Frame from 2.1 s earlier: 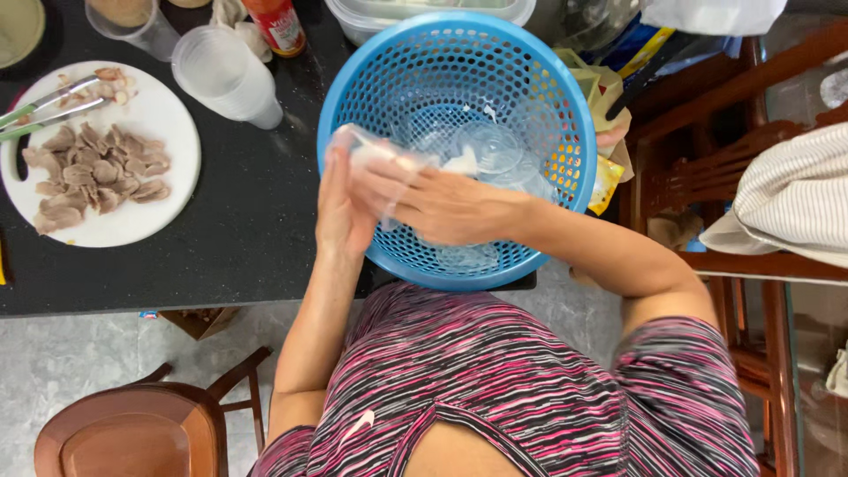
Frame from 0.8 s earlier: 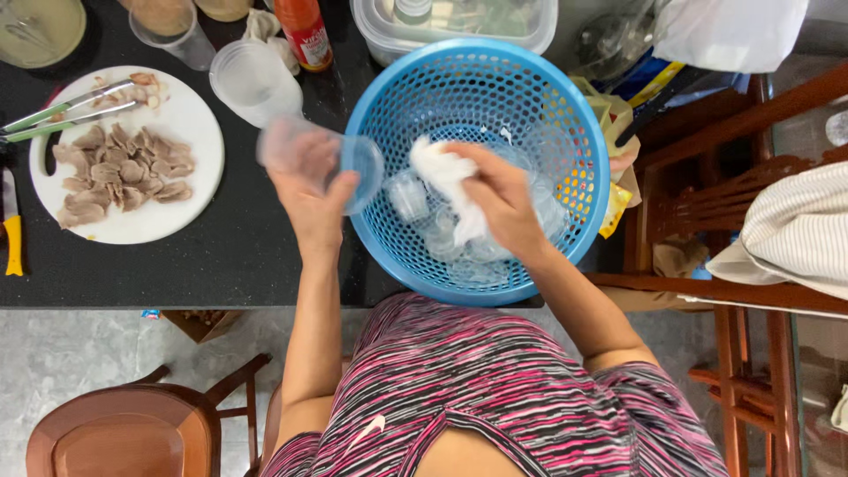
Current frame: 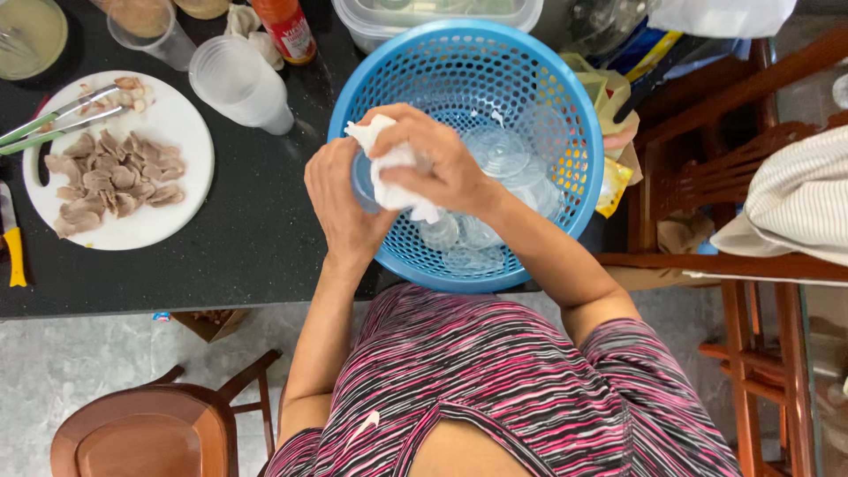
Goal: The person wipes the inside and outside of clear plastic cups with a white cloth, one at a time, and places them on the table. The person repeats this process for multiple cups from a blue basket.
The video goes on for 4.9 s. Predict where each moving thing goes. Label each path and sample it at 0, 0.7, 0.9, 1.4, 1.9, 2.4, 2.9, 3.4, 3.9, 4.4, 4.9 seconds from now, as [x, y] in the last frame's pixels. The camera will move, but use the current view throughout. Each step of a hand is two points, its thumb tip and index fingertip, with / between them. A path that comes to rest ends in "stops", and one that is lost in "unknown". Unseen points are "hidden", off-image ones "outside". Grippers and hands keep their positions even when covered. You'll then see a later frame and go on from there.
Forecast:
white cloth: [394, 170] [375, 137] [400, 154] [406, 148] [501, 172] [527, 176] [565, 160] [614, 163] [526, 157] [441, 163] [423, 176]
large clear plastic cup: [371, 180] [335, 163] [327, 167] [353, 152] [188, 42] [204, 54] stops
small clear plastic cup: hidden hidden hidden hidden hidden hidden hidden [388, 161] [411, 156] [428, 162] [408, 159]
left hand: [409, 188]/[352, 144] [317, 174]/[341, 143] [304, 173]/[318, 134] [316, 173]/[308, 157] [169, 61]/[157, 53] [176, 79]/[158, 50] [344, 119]/[344, 116] [380, 168]/[378, 163] [406, 158]/[406, 151] [427, 162]/[427, 145] [406, 170]/[400, 137]
right hand: [390, 176]/[381, 152] [378, 159]/[367, 120] [387, 151]/[379, 124] [399, 151]/[393, 121] [491, 168]/[493, 139] [519, 170]/[524, 142] [583, 148]/[584, 123] [657, 149]/[637, 128] [536, 145]/[537, 118] [435, 188]/[441, 145] [436, 190]/[423, 156]

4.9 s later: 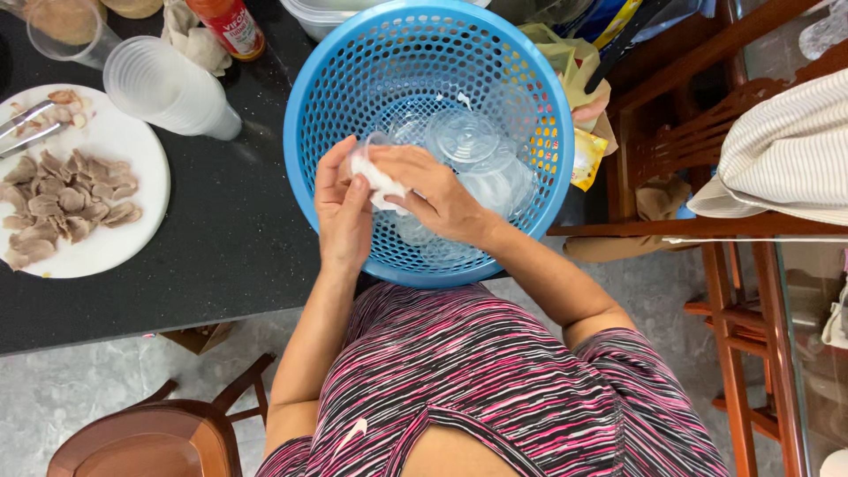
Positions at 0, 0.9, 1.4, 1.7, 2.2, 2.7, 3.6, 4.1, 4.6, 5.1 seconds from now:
white cloth: [379, 182] [389, 162] [401, 195] [432, 178] [454, 177] [464, 175] [379, 198] [399, 214] [431, 147] [389, 222]
small clear plastic cup: [363, 166] [370, 189] [345, 196] [231, 182] [247, 172] stops
small clear plastic cup: hidden hidden hidden hidden hidden [363, 168] [372, 193] [375, 189] [349, 181] [286, 169]
left hand: [362, 177]/[352, 143] [374, 188]/[377, 170] [366, 213]/[326, 181] [258, 190]/[205, 176] [264, 187]/[234, 173] [356, 157]/[359, 157] [350, 169]/[385, 160] [384, 193]/[374, 168] [371, 211]/[326, 165] [326, 182]/[273, 169]
right hand: [394, 195]/[375, 162] [390, 171]/[386, 155] [387, 184]/[392, 190] [414, 166]/[413, 168] [442, 160]/[439, 164] [460, 154]/[449, 153] [395, 213]/[377, 189] [394, 198]/[381, 187] [439, 145]/[429, 120] [393, 208]/[376, 202]

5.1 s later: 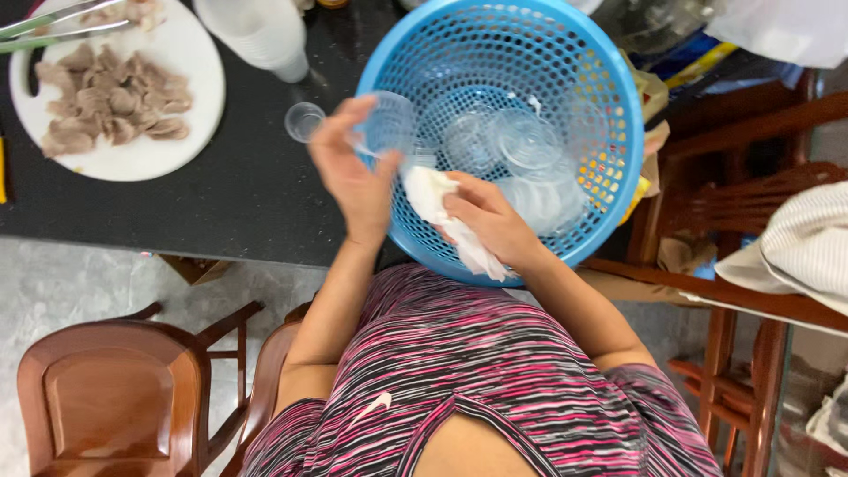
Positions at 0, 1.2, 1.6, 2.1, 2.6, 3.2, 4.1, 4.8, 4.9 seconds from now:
white cloth: [443, 209] [503, 184] [517, 183] [507, 179] [516, 169] [485, 156] [458, 164] [551, 147] [519, 157]
small clear plastic cup: [368, 130] [316, 129] stops
small clear plastic cup: hidden hidden [409, 156] [410, 165] [422, 152] [460, 155] [446, 156] [421, 141] [439, 157]
left hand: [397, 154]/[354, 127] [403, 152]/[406, 143] [409, 148]/[409, 154] [405, 156]/[411, 154] [419, 161]/[427, 155] [456, 174]/[461, 171] [454, 155]/[457, 138] [429, 175]/[402, 126] [445, 182]/[420, 137]
right hand: [451, 196]/[434, 186] [513, 177]/[507, 156] [524, 178]/[517, 158] [515, 175]/[506, 154] [521, 168]/[515, 145] [468, 189]/[482, 137] [472, 174]/[463, 152] [569, 128]/[573, 101] [542, 137]/[547, 109]

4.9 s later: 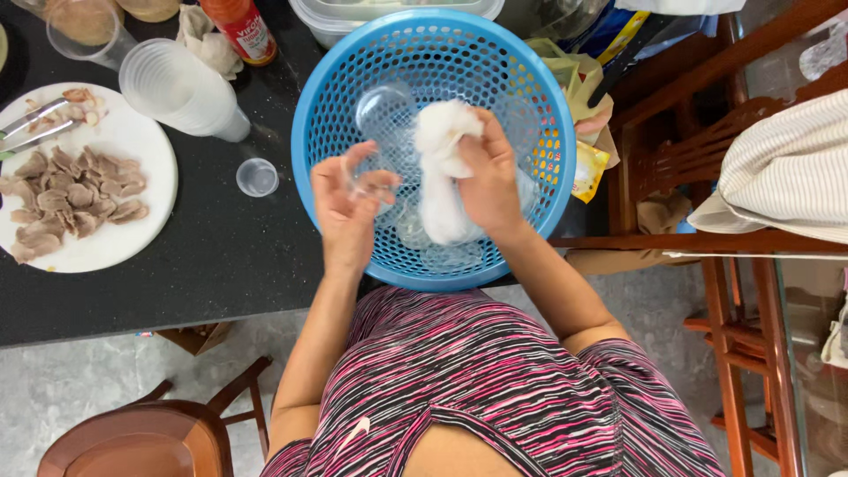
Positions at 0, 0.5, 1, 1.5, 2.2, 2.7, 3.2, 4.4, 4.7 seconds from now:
white cloth: [444, 159] [419, 140] [421, 186] [413, 233] [367, 162] [439, 171] [438, 183] [436, 186] [448, 171]
small clear plastic cup: [367, 175] [405, 203] [396, 194] [345, 141] [334, 140] [214, 164] [260, 172] stops
left hand: [376, 198]/[346, 160] [418, 225]/[390, 182] [344, 172]/[411, 170] [333, 149]/[357, 136] [332, 147]/[345, 134] [253, 183]/[197, 143] [250, 182]/[247, 149] [355, 179]/[357, 177] [374, 170]/[370, 167]
right hand: [460, 135]/[458, 109] [425, 138]/[424, 124] [427, 180]/[428, 170] [421, 223]/[412, 208] [384, 170]/[371, 150] [463, 168]/[446, 150] [459, 178]/[445, 164] [460, 184]/[448, 166] [460, 170]/[457, 151]

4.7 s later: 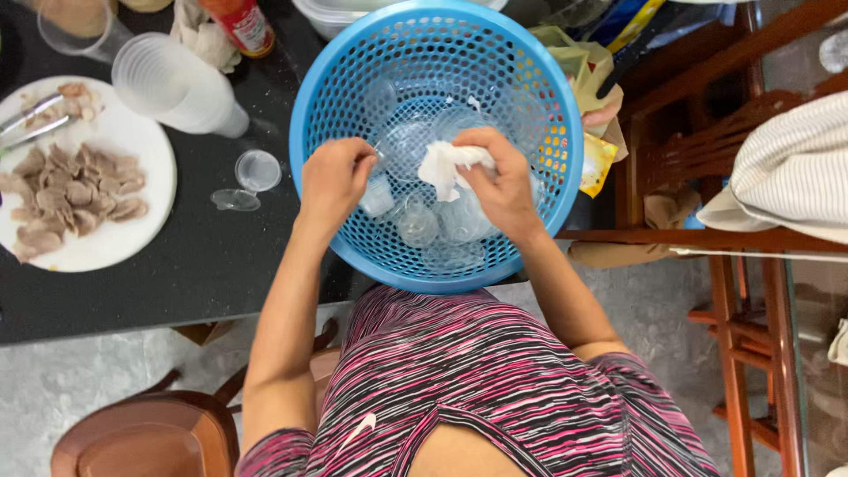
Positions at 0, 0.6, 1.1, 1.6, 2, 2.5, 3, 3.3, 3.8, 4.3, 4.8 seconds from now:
white cloth: [447, 166] [436, 169] [452, 173] [395, 166] [406, 196] [421, 205] [494, 155] [419, 173] [447, 157] [462, 157] [467, 163]
small clear plastic cup: [372, 159] [412, 190] [386, 157] [379, 168] [381, 175] [395, 191] [344, 180] [369, 200] [250, 211] [212, 173] [221, 182]
left hand: [372, 165]/[369, 162] [409, 196]/[412, 188] [378, 173]/[379, 164] [388, 187]/[390, 177] [369, 175]/[382, 146] [410, 213]/[400, 163] [362, 203]/[334, 161] [372, 225]/[352, 180] [281, 236]/[238, 201] [257, 177]/[240, 181] [275, 173]/[255, 173]
right hand: [459, 164]/[455, 145] [434, 147]/[433, 136] [459, 172]/[463, 148] [412, 199]/[394, 152] [418, 206]/[400, 190] [412, 207]/[399, 191] [478, 161]/[469, 131] [420, 186]/[415, 169] [444, 159]/[444, 143] [455, 162]/[457, 144] [461, 166]/[462, 149]

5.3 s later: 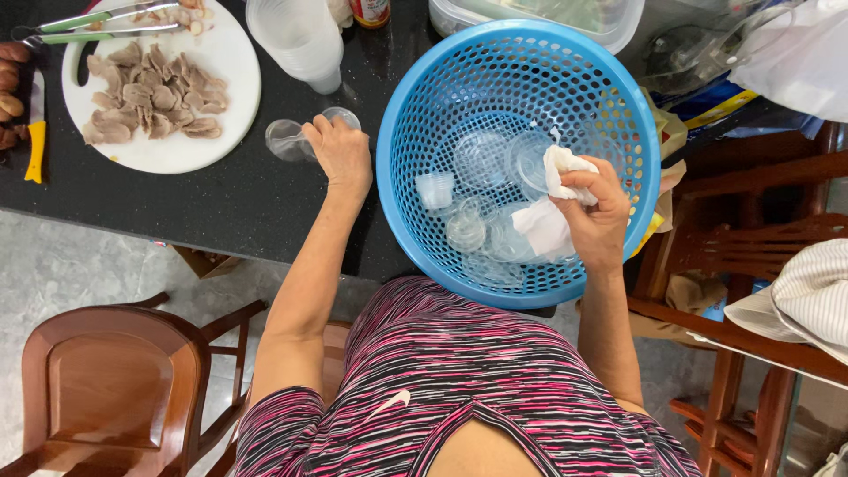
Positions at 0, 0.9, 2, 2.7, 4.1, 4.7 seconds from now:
white cloth: [558, 193] [550, 196] [547, 198] [547, 194] [487, 195] [487, 220]
small clear plastic cup: [303, 142] [311, 132] [309, 137] [323, 119] stops
small clear plastic cup: hidden hidden hidden hidden [466, 174] [479, 192]
left hand: [354, 136]/[348, 135] [338, 145]/[336, 140] [369, 139]/[360, 130] [398, 151]/[399, 148] [459, 174]/[468, 147] [473, 202]/[480, 165]
right hand: [550, 193]/[559, 179] [541, 199]/[550, 183] [542, 201]/[548, 187] [542, 201]/[549, 185] [484, 210]/[492, 182] [491, 211]/[478, 193]

